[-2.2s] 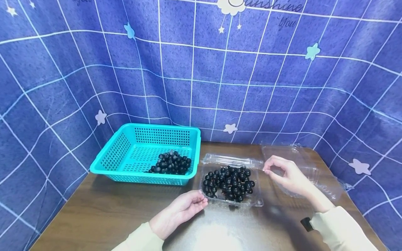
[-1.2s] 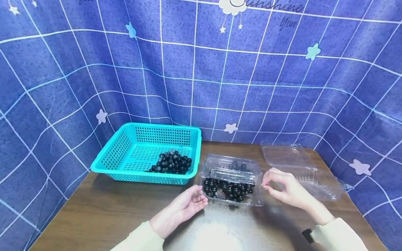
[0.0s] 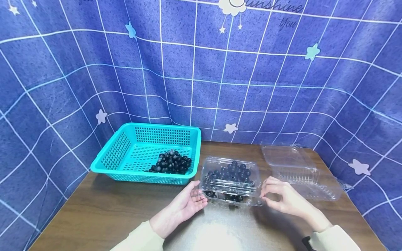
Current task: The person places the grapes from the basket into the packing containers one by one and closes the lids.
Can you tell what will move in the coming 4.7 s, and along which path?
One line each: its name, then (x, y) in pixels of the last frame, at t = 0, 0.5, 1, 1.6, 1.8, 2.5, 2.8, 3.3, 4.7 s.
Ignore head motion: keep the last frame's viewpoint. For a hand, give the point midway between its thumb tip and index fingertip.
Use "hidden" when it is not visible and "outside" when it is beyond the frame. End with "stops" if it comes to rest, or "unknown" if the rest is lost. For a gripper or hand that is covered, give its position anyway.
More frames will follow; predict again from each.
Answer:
left hand: (195, 187) (199, 189) (199, 191) (200, 193) stops
right hand: (258, 199) (257, 202) (256, 203) (257, 202) (257, 200) (263, 182) (262, 183) (257, 191) (254, 198)

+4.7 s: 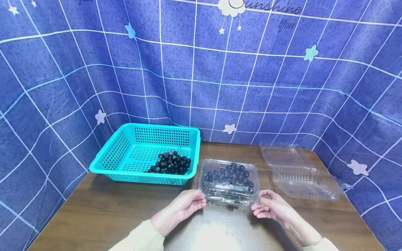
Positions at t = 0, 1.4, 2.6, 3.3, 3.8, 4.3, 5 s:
left hand: (198, 195) (199, 195) (187, 189) (176, 176) (174, 177) stops
right hand: (253, 199) (254, 198) (257, 190) (244, 190) (235, 195) stops

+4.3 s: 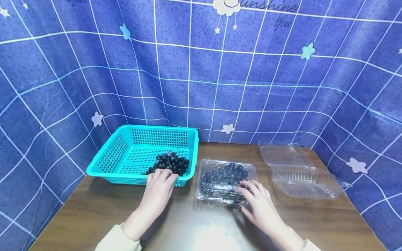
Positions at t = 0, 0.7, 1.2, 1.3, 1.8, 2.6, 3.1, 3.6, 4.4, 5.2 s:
clear plastic clamshell container of dark grapes: (226, 181) (226, 181) (226, 180) (226, 179) (226, 177) (226, 172) (226, 168) (226, 164) (226, 159) (225, 155)
right hand: (233, 198) (232, 197) (232, 196) (232, 195) (232, 191) (232, 184) (232, 180) (231, 175) (230, 170) (229, 164)

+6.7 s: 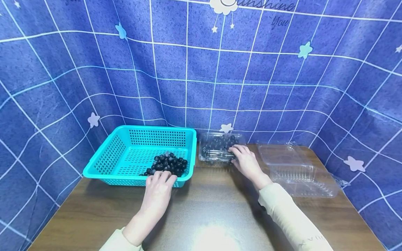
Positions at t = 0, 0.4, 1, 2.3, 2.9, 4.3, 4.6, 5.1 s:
right hand: (226, 155) (226, 155) (228, 154) (253, 144) (273, 142) (305, 160) (307, 167) (310, 172)

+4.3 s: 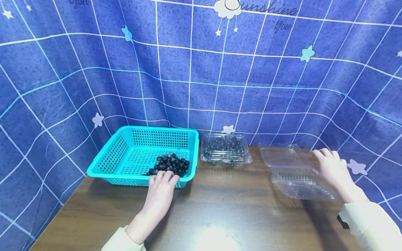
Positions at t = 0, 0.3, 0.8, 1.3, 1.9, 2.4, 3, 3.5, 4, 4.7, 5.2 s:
empty clear plastic clamshell container: (297, 174) (297, 174) (298, 177) (298, 179) (298, 180) (297, 180) (295, 179) (294, 179) (292, 178) (290, 174) (290, 171)
right hand: (307, 162) (309, 169) (312, 174) (315, 179) (320, 182) (322, 183) (321, 185) (319, 187) (318, 187) (318, 181) (319, 176)

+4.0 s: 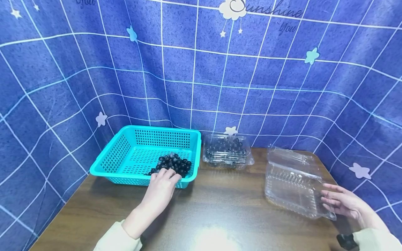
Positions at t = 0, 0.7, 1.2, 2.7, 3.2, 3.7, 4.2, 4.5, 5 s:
empty clear plastic clamshell container: (295, 181) (293, 177) (292, 173) (279, 166) (266, 166) (252, 171) (241, 174) (235, 176) (231, 175)
left hand: (174, 181) (175, 181) (175, 178) (170, 163) (167, 163) (163, 162) stops
right hand: (321, 190) (321, 184) (322, 179) (308, 173) (297, 172) (282, 175) (267, 178) (261, 180) (255, 183)

